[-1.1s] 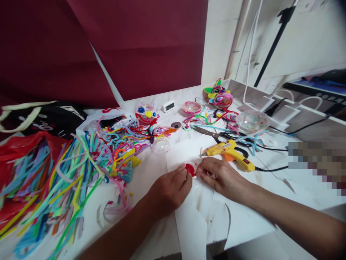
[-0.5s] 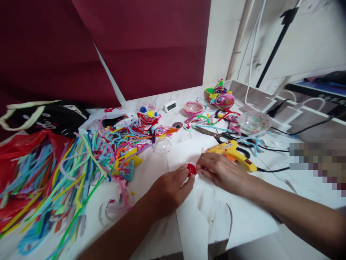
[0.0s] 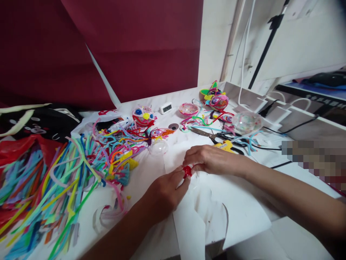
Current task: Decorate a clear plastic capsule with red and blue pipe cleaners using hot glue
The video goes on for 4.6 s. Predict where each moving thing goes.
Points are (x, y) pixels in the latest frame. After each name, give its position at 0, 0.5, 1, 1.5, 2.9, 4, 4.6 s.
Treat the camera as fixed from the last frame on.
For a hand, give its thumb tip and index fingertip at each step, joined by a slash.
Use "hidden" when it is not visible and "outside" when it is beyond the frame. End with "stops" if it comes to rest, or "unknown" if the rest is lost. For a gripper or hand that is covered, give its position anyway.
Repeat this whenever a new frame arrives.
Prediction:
left hand: (187, 186)/(192, 178) (187, 185)/(192, 179) (186, 183)/(191, 179) (184, 175)/(184, 169) (188, 179)/(192, 174) (187, 189)/(184, 167) (187, 193)/(188, 172)
right hand: (191, 171)/(188, 174) (189, 173)/(189, 176) (190, 173)/(188, 176) (190, 172)/(188, 176) (189, 170)/(187, 174) (194, 175)/(186, 177) (193, 179)/(191, 179)

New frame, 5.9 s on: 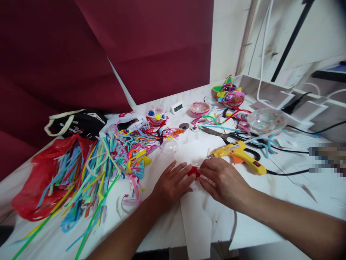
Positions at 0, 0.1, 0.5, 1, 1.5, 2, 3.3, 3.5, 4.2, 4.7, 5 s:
yellow hot glue gun: (238, 152) (238, 152) (238, 152) (238, 152) (238, 152) (238, 152) (235, 152) (240, 152) (263, 172) (242, 193) (238, 194)
left hand: (192, 189)/(195, 177) (192, 189)/(195, 176) (193, 189)/(198, 179) (192, 190)/(197, 180) (189, 189)/(197, 180) (194, 181)/(199, 180) (193, 179)/(196, 176) stops
right hand: (199, 177)/(199, 178) (200, 178)/(198, 177) (200, 176)/(200, 179) (200, 175)/(200, 178) (197, 179)/(198, 177) (198, 178)/(197, 176) (245, 161)/(245, 159) (252, 166)/(250, 164) (259, 184)/(257, 176) (239, 207)/(234, 200) (237, 208)/(229, 196)

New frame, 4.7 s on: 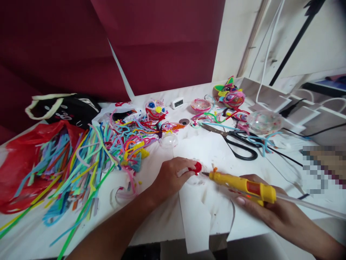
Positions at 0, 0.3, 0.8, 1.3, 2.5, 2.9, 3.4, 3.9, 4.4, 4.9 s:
yellow hot glue gun: (243, 187) (238, 188) (235, 189) (235, 188) (236, 182) (236, 181) (249, 176) (244, 160) (254, 164) (254, 164)
right hand: (240, 200)/(234, 194) (237, 202)/(230, 190) (233, 202)/(228, 189) (232, 201)/(228, 189) (233, 198)/(232, 196) (232, 197)/(230, 196) (243, 191)/(236, 183) (254, 169)/(253, 159) (203, 172)/(198, 165) (199, 170)/(198, 166)

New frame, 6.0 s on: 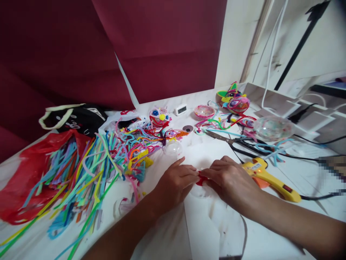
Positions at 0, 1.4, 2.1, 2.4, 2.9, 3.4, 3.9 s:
left hand: (195, 182)/(202, 182) (196, 193)/(202, 185) (192, 192)/(202, 182) (193, 192)/(203, 183) (194, 191)/(203, 184) (196, 189)/(201, 186) (196, 191)/(202, 188)
right hand: (206, 179)/(202, 182) (204, 178)/(206, 185) (202, 176)/(203, 182) (203, 176)/(206, 183) (205, 177)/(208, 184) (204, 179)/(209, 185) (204, 179)/(203, 181)

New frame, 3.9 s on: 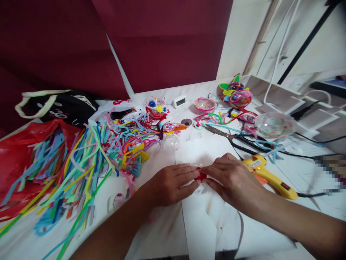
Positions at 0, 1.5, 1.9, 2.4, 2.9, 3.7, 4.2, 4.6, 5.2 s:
left hand: (195, 190)/(201, 186) (197, 180)/(202, 172) (196, 180)/(202, 171) (197, 182)/(202, 171) (210, 212)/(211, 172) (215, 222)/(216, 177) (216, 213)/(219, 176) (200, 185)/(200, 161) (134, 138)/(133, 142)
right hand: (204, 177)/(202, 179) (205, 178)/(204, 179) (210, 173)/(211, 179) (211, 170)/(205, 168) (216, 163)/(210, 161) (217, 166)/(211, 164) (217, 165)/(219, 172) (219, 159)/(220, 168) (214, 160)/(216, 168)

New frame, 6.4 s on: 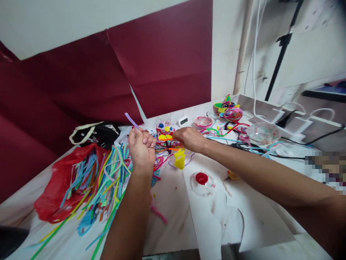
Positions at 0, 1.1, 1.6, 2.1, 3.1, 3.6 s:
tangle of purple, orange and yellow pipe cleaners: (167, 143) (176, 148) (184, 153) (164, 147) (149, 154) (149, 154)
light blue pipe cleaner: hidden hidden hidden hidden (80, 110) (188, 140)
left hand: (139, 126)/(141, 133) (177, 144)/(175, 149) (178, 148)/(181, 152) (159, 138)/(160, 140) (54, 108)/(66, 108) (184, 143)/(186, 141)

